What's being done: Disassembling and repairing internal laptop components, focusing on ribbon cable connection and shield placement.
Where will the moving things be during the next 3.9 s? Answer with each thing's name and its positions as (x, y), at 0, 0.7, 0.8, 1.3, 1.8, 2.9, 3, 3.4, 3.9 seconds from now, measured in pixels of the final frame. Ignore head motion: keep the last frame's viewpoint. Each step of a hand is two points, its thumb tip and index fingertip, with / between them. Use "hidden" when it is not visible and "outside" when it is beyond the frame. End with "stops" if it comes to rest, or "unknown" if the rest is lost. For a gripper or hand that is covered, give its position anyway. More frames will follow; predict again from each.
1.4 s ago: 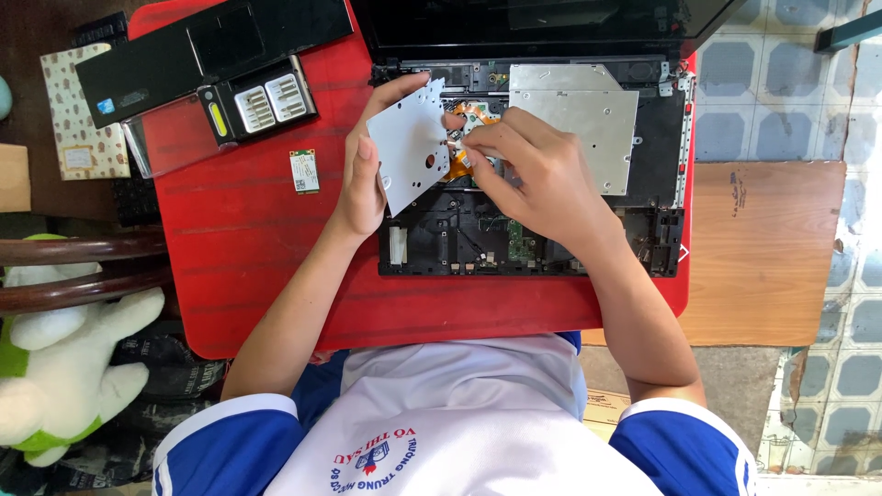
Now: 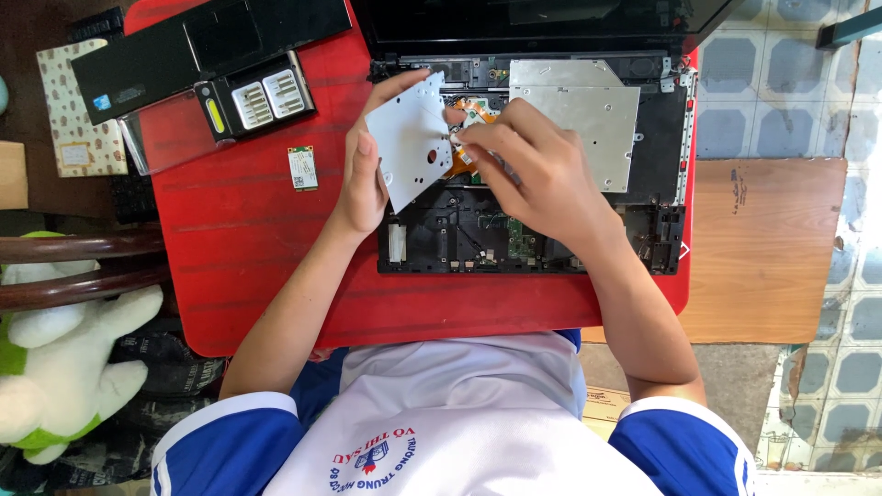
perforated silver metal plate: (409, 139) (407, 141) (406, 140) (415, 145) (410, 136) (367, 106) (368, 105) (364, 104) (367, 110)
white precision screwdriver: (475, 146) (482, 142) (481, 141) (475, 150) (474, 147) (493, 143) (494, 143) (485, 149) (479, 152)
left hand: (366, 138)/(421, 78) (362, 137)/(420, 75) (361, 135)/(418, 76) (374, 139)/(424, 79) (368, 130)/(419, 74) (300, 100)/(381, 62) (304, 91)/(372, 61) (300, 89)/(364, 60) (305, 100)/(396, 62)

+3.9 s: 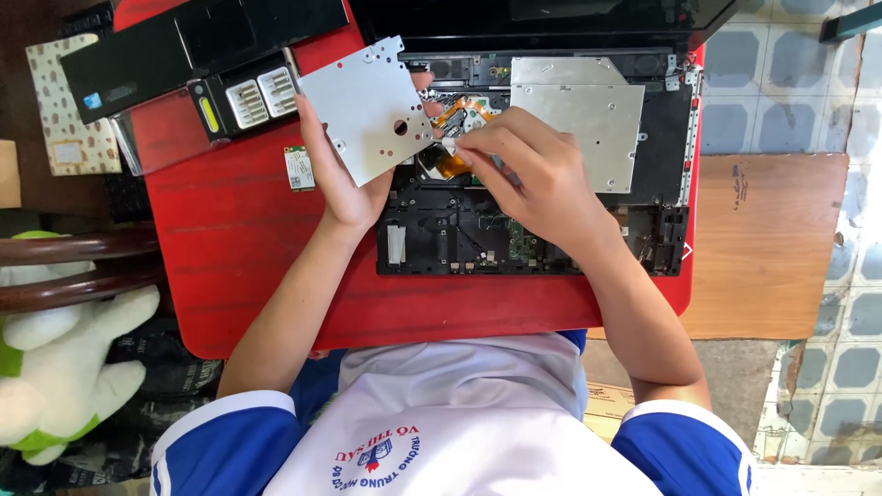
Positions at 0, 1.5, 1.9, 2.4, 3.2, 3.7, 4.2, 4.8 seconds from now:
perforated silver metal plate: (365, 112) (391, 127) (373, 116) (377, 119) (405, 132) (397, 129) (404, 136) (394, 128)
white precision screwdriver: (480, 154) (462, 161) (463, 154) (457, 168) (448, 181) (454, 180) (450, 181) (462, 174)
left hand: (301, 102)/(394, 61) (332, 115)/(385, 71) (311, 108)/(386, 58) (312, 106)/(401, 66) (343, 128)/(397, 77) (344, 118)/(391, 69) (361, 140)/(406, 81) (344, 128)/(397, 70)
right hand: (466, 148)/(464, 144) (454, 158)/(438, 152) (467, 154)/(454, 142) (454, 166)/(443, 156) (444, 178)/(430, 169) (451, 176)/(433, 173) (449, 180)/(438, 167) (454, 174)/(445, 164)

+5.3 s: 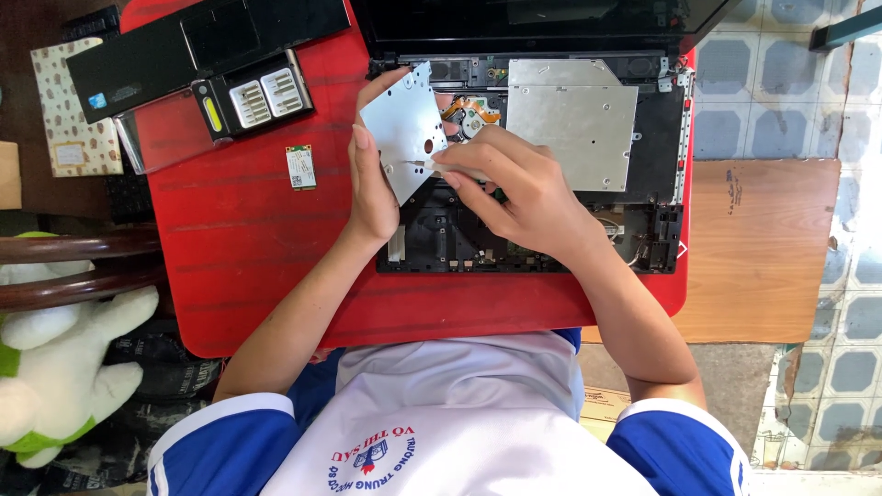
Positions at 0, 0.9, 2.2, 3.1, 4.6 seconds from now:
perforated silver metal plate: (404, 132) (422, 138) (420, 141) (423, 140) (433, 155)
white precision screwdriver: (459, 171) (452, 184) (446, 189) (449, 187) (503, 126)
left hand: (361, 130)/(406, 78) (381, 140)/(424, 85) (385, 146)/(420, 87) (378, 145)/(424, 84) (396, 167)/(459, 100)
right hand: (452, 171)/(441, 160) (452, 184)/(438, 176) (445, 195)/(438, 180) (446, 183)/(436, 181) (488, 117)/(478, 114)

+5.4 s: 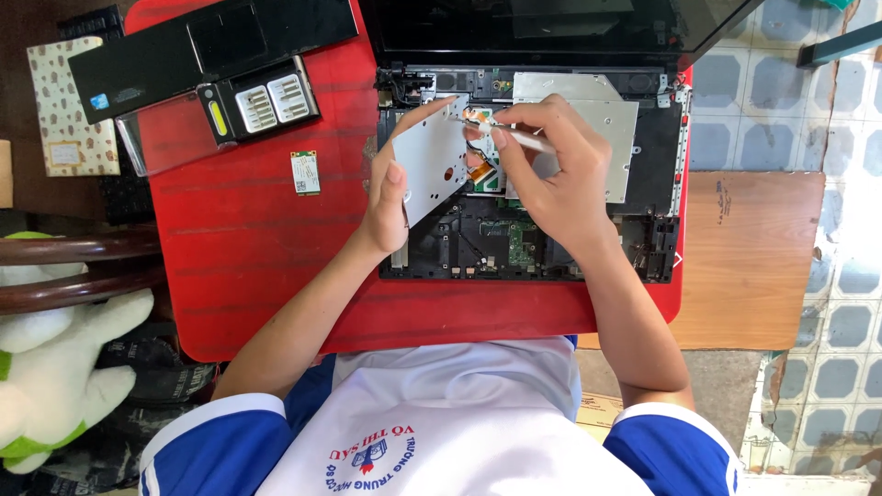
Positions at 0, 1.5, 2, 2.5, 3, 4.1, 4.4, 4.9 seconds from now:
perforated silver metal plate: (431, 160) (446, 170) (455, 174) (447, 170) stops
white precision screwdriver: (515, 136) (506, 155) (508, 159) (532, 144) (532, 140) (534, 128) (545, 133) (537, 129)
left hand: (387, 165)/(441, 103) (418, 181)/(469, 115) (439, 203)/(474, 118) (416, 186)/(467, 115) (415, 179)/(463, 115) (401, 182)/(447, 98) (408, 180)/(455, 104) (409, 176)/(467, 109)
right hand: (503, 126)/(497, 120) (499, 148)/(487, 142) (489, 154)/(480, 141) (521, 139)/(516, 128) (519, 130)/(517, 122) (525, 124)/(524, 112) stops

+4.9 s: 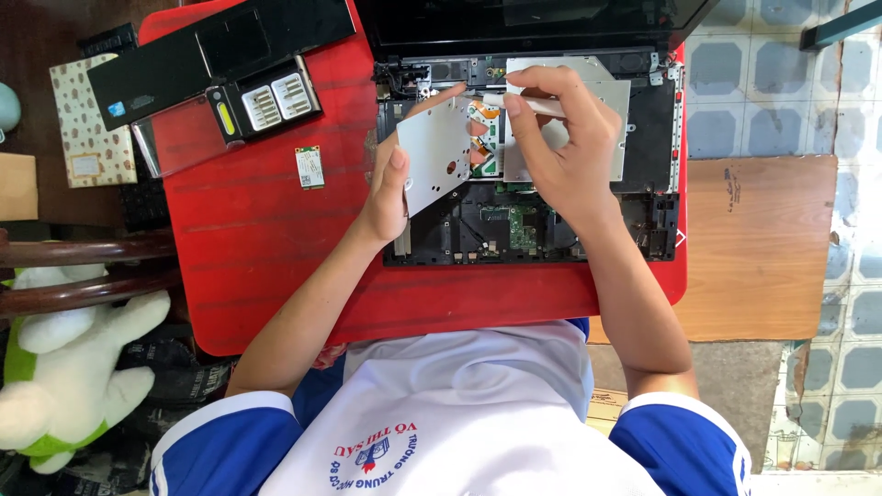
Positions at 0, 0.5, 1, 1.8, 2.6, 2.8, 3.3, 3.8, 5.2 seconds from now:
perforated silver metal plate: (434, 152) (426, 151) (421, 144) (397, 124) (405, 127) (407, 132) (398, 126) stops
white precision screwdriver: (525, 105) (520, 105) (514, 109) (495, 133) (472, 133) (469, 134) (481, 125) (467, 135) (438, 165)
left hand: (402, 152)/(458, 91) (392, 147)/(448, 87) (384, 146)/(447, 91) (350, 117)/(420, 77) (357, 117)/(433, 77) (367, 116)/(425, 82) (353, 122)/(408, 88) (360, 120)/(423, 66) (367, 133)/(395, 62)
right hand: (513, 96)/(515, 86) (509, 98)/(508, 89) (504, 103)/(513, 89) (483, 121)/(474, 116) (455, 127)/(443, 113) (461, 129)/(448, 118) (472, 125)/(471, 108) (466, 133)/(461, 123) (435, 166)/(428, 155)

